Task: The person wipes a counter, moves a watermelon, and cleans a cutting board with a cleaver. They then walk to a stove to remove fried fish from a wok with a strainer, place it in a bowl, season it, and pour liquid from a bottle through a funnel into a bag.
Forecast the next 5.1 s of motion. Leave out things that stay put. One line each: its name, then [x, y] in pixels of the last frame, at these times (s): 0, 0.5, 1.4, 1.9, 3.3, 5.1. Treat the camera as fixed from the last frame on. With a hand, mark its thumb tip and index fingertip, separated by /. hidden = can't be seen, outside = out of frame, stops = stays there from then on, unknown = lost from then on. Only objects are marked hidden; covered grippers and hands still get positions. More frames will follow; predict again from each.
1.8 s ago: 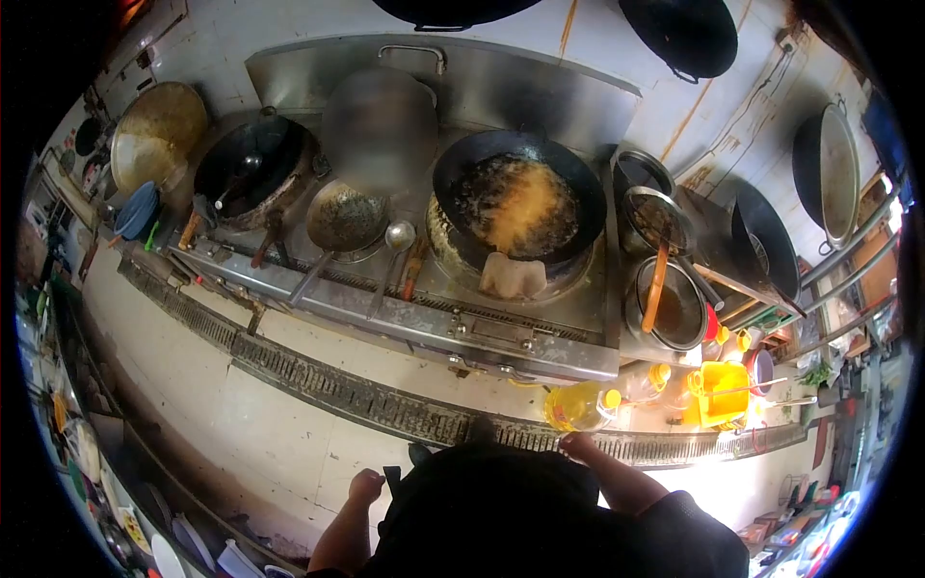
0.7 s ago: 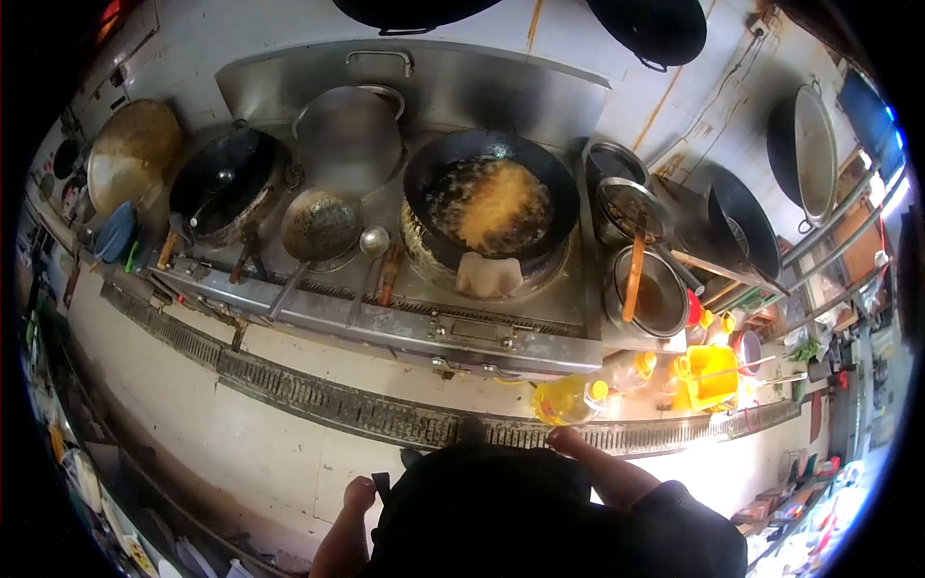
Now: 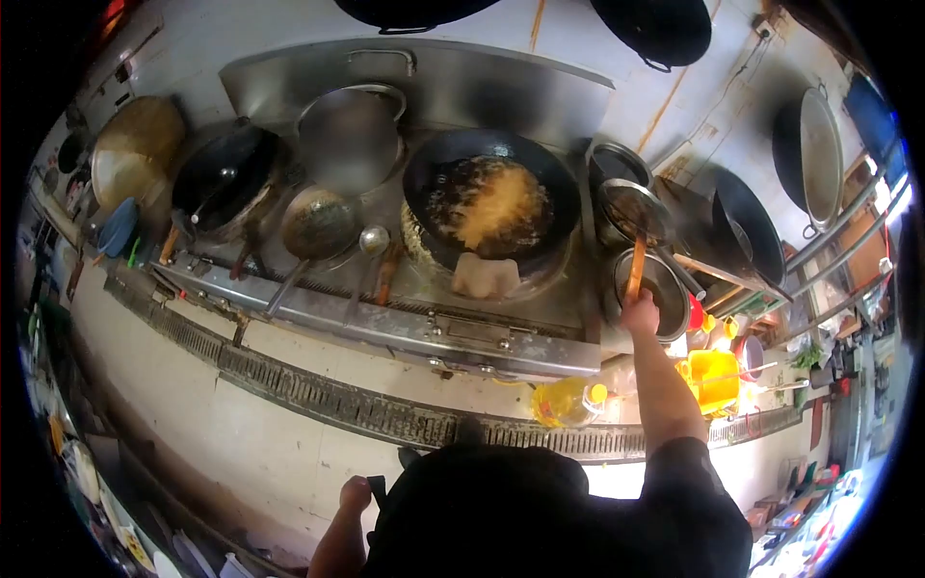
wire strainer with wooden handle: [639, 238] [650, 219] [517, 214] [513, 227] stops
perforated metal skimmer: [632, 217] [632, 217] [632, 217] [632, 217] [654, 197] [335, 198]
batch of fried fish pieces: [630, 217] [630, 217] [630, 217] [630, 217] [646, 192] [354, 184]
left hand: [366, 485]/[368, 485] [377, 497]/[372, 499] [381, 507]/[377, 512] [370, 491]/[368, 490] [393, 458]/[389, 456] [362, 569]/[364, 568]
right hand: [629, 298]/[644, 291] [633, 289]/[646, 287] [534, 290]/[547, 282] [648, 281]/[661, 268] [666, 263]/[657, 258] [440, 337]/[422, 338]

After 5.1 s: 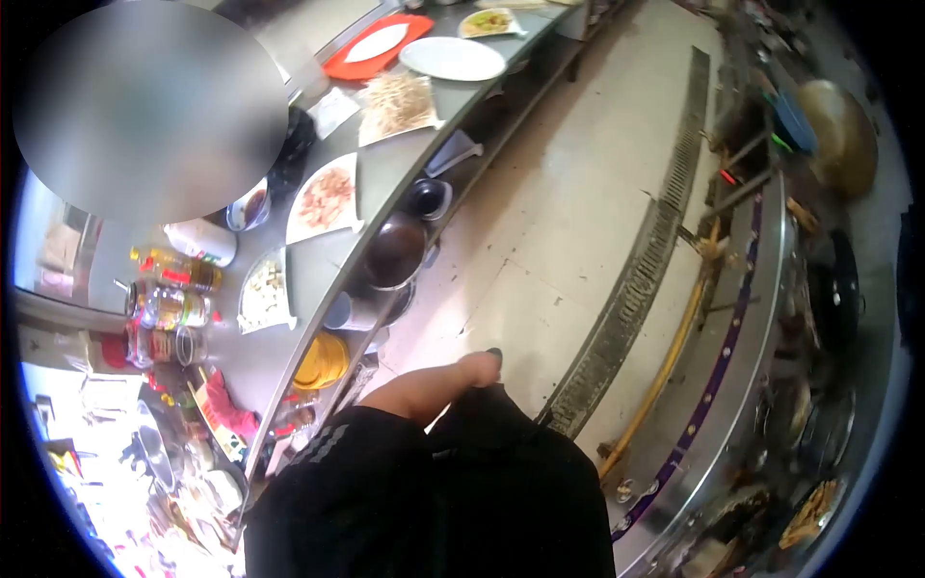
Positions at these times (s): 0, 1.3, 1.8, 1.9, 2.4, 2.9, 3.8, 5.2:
perforated metal skimmer: [812, 516] [731, 290] [753, 447] [717, 522] hidden outside hidden hidden
batch of fried fish pieces: [809, 514] [723, 282] [711, 406] [683, 442] [711, 504] [685, 378] [681, 118] outside
steel mixing bowl: [395, 250] [515, 246] [722, 405] [701, 460] [719, 509] [682, 363] [678, 119] outside
left hand: [496, 379]/[490, 374] [484, 292]/[487, 289] [652, 393]/[656, 389] [658, 424]/[662, 418] [676, 495]/[687, 473] [626, 373]/[630, 360] [646, 123]/[643, 121] outside
right hand: outside/[733, 577] [669, 453]/[664, 419] [625, 555]/[640, 544] [624, 577]/[639, 570] outside outside [671, 404]/[667, 407] outside

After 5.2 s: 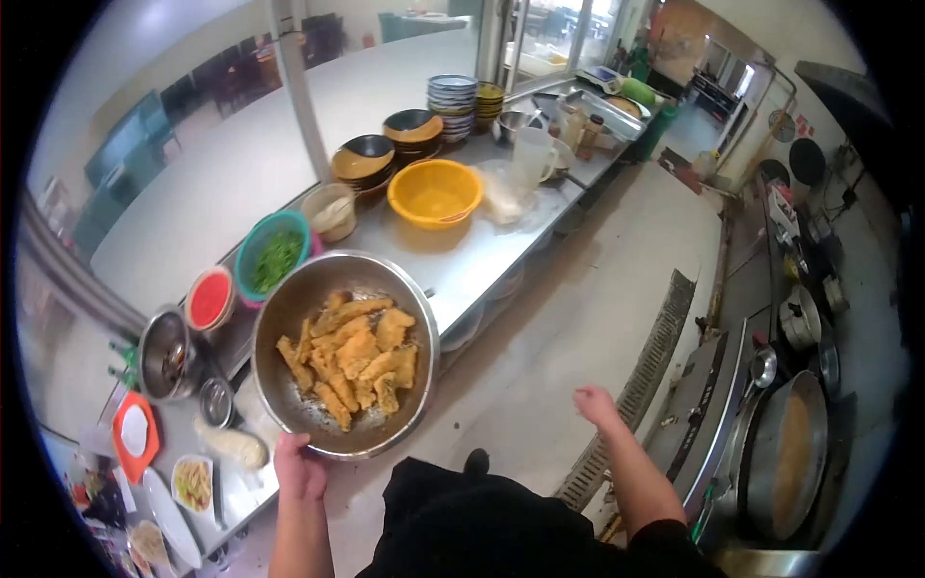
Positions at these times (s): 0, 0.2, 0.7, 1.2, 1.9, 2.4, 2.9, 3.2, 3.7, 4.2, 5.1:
batch of fried fish pieces: [348, 355] [384, 279] [476, 174] [486, 172] [491, 187] [499, 185] [500, 188] [508, 186] [510, 182] [514, 184] [493, 194]
steel mixing bowl: [345, 354] [381, 276] [474, 172] [482, 170] [488, 186] [500, 182] [501, 185] [508, 183] [510, 180] [513, 181] [490, 192]
red spice jar with black lid: [590, 137] [590, 137] [590, 137] [589, 133] [590, 102] [522, 91] [531, 101] [517, 109] [525, 107] [520, 120] [601, 146]
left hand: [303, 438]/[302, 414] [332, 349]/[335, 332] [439, 203]/[436, 198] [504, 181]/[484, 188] [513, 210]/[494, 214] [511, 220]/[505, 218] [514, 224]/[505, 222] [516, 222]/[508, 219] [518, 218]/[512, 216] [518, 218]/[512, 216] [510, 222]/[490, 224]
right hand: [575, 394]/[575, 392] [552, 346]/[553, 340] [638, 277]/[641, 280] [594, 143]/[600, 131] [595, 119]/[597, 103] [528, 101]/[519, 100] [536, 105]/[527, 103] [528, 111]/[514, 99] [535, 107]/[520, 95] [533, 117]/[517, 105] [602, 146]/[606, 134]

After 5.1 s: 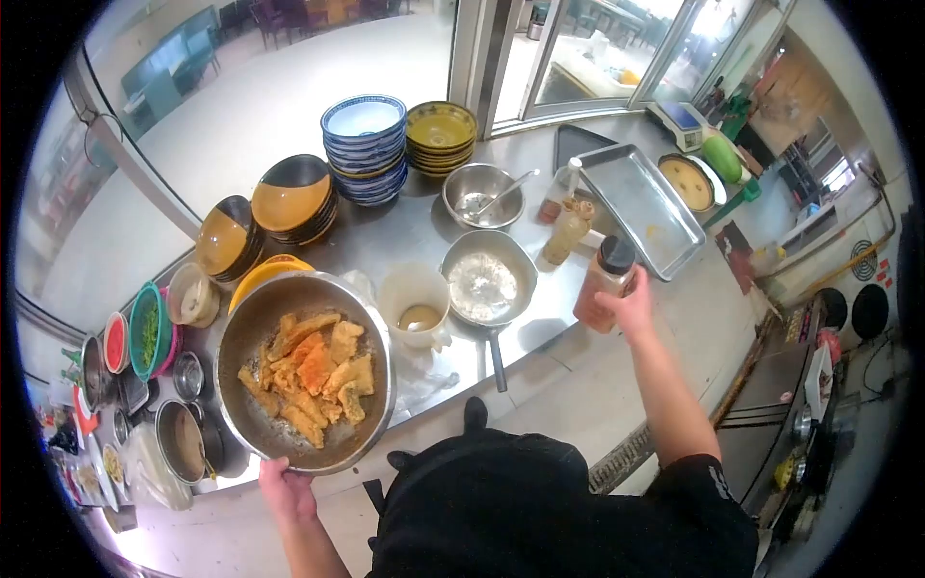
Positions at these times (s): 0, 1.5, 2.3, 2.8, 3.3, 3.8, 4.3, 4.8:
batch of fried fish pieces: [308, 376] [291, 382] [277, 370] [219, 334] [92, 198] [92, 160] [130, 147] [95, 145]
steel mixing bowl: [305, 371] [289, 383] [279, 370] [219, 338] [92, 199] [92, 159] [130, 144] [95, 147]
red spice jar with black lid: [604, 285] [518, 208] hidden hidden hidden hidden hidden hidden
clear plastic seasoning bottle: [568, 231] [569, 156] [476, 123] [296, 114] [226, 110] [165, 116] [156, 128] [100, 174]
brownish bottle cap: [581, 210] [611, 135] [505, 67] [289, 67] [220, 82] [162, 99] [155, 107] [96, 166]
left hand: [282, 462]/[276, 435] [299, 474]/[293, 455] [341, 472]/[328, 462] [326, 444]/[313, 446] [119, 288]/[120, 289] [102, 213]/[102, 214] [137, 165]/[139, 169] [90, 186]/[88, 182]
right hand: [598, 295]/[624, 265] [601, 142]/[583, 137] [484, 114]/[477, 85] [295, 106]/[278, 88] [207, 104]/[213, 89] [149, 116]/[155, 100] [138, 128]/[149, 111] [89, 174]/[91, 166]

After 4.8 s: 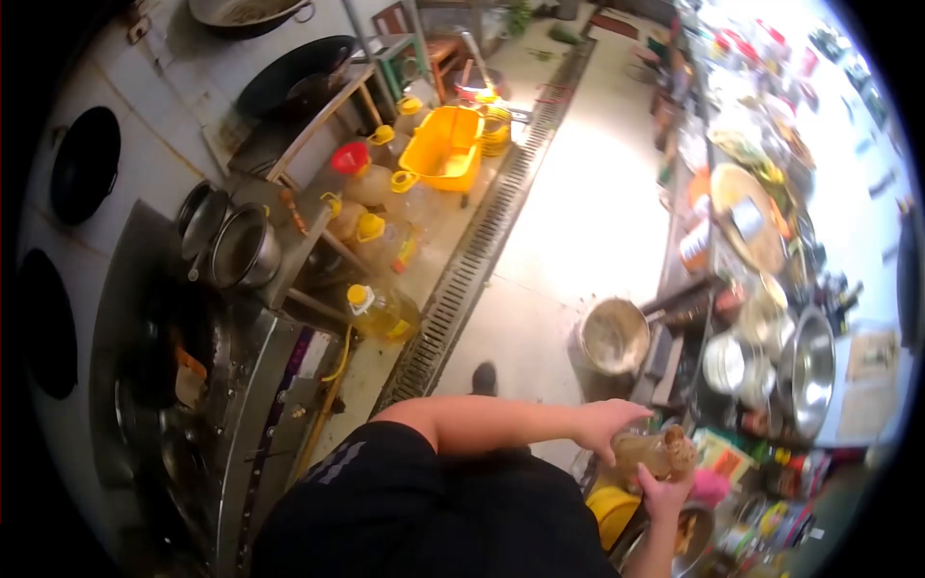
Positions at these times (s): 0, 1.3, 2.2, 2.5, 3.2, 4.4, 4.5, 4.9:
clear plastic seasoning bottle: [650, 454] [626, 63] [729, 80] [728, 79] [707, 60] [753, 140] [751, 139] [748, 124]
brownish bottle cap: [676, 449] [628, 67] [754, 223] [759, 222] [759, 222] hidden hidden hidden
plastic bag of dried tofu sticks: hidden [743, 145] [743, 145] [743, 145] [738, 135] [784, 124] [792, 111] [789, 79]
left hand: [616, 453]/[647, 418] [614, 61]/[633, 65] [726, 85]/[733, 84] [726, 83]/[730, 82] [704, 60]/[709, 62] [744, 134]/[756, 139] [739, 132]/[752, 137] [744, 87]/[749, 91]
right hand: [643, 469]/[682, 437] [638, 55]/[637, 45] [755, 203]/[764, 212] [750, 143]/[761, 157] [755, 119]/[757, 125] [812, 99]/[816, 107] [822, 84]/[826, 94] [801, 40]/[812, 47]

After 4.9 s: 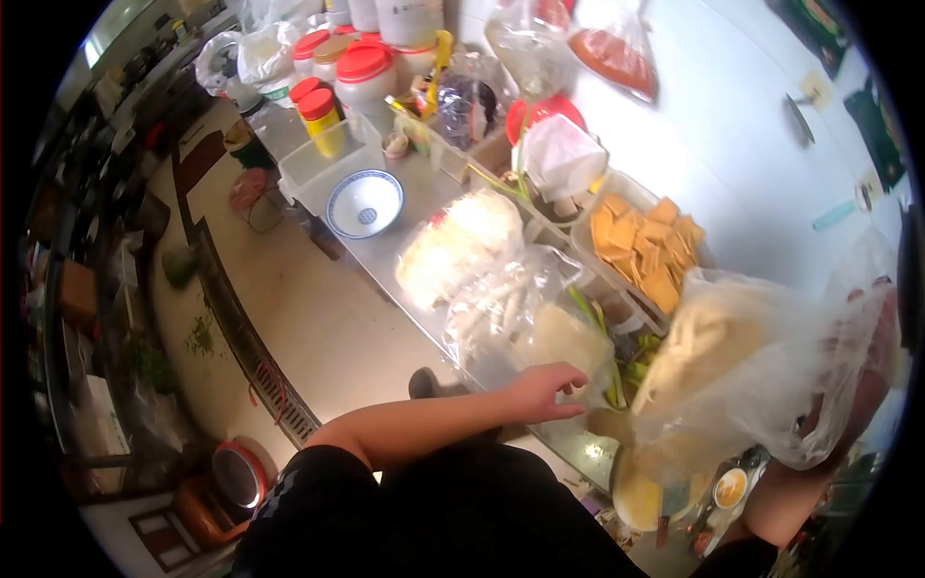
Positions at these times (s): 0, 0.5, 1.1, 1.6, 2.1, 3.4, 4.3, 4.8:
plastic bag of dried tofu sticks: [737, 368] [477, 155] [425, 174] [431, 184] [431, 184] [431, 184] hidden hidden
plastic bag of tan powder: [529, 46] [529, 46] [529, 46] [537, 34] [550, 15] [642, 149] outside outside
left hand: [577, 410]/[580, 383] [371, 270]/[370, 265] [355, 275]/[355, 272] [337, 281]/[337, 279] [328, 270]/[328, 268] [505, 67]/[517, 53] outside outside
right hand: [871, 332]/[883, 288] [472, 29]/[469, 14] [406, 172]/[405, 154] [524, 54]/[533, 27] outside outside/[801, 15] outside outside

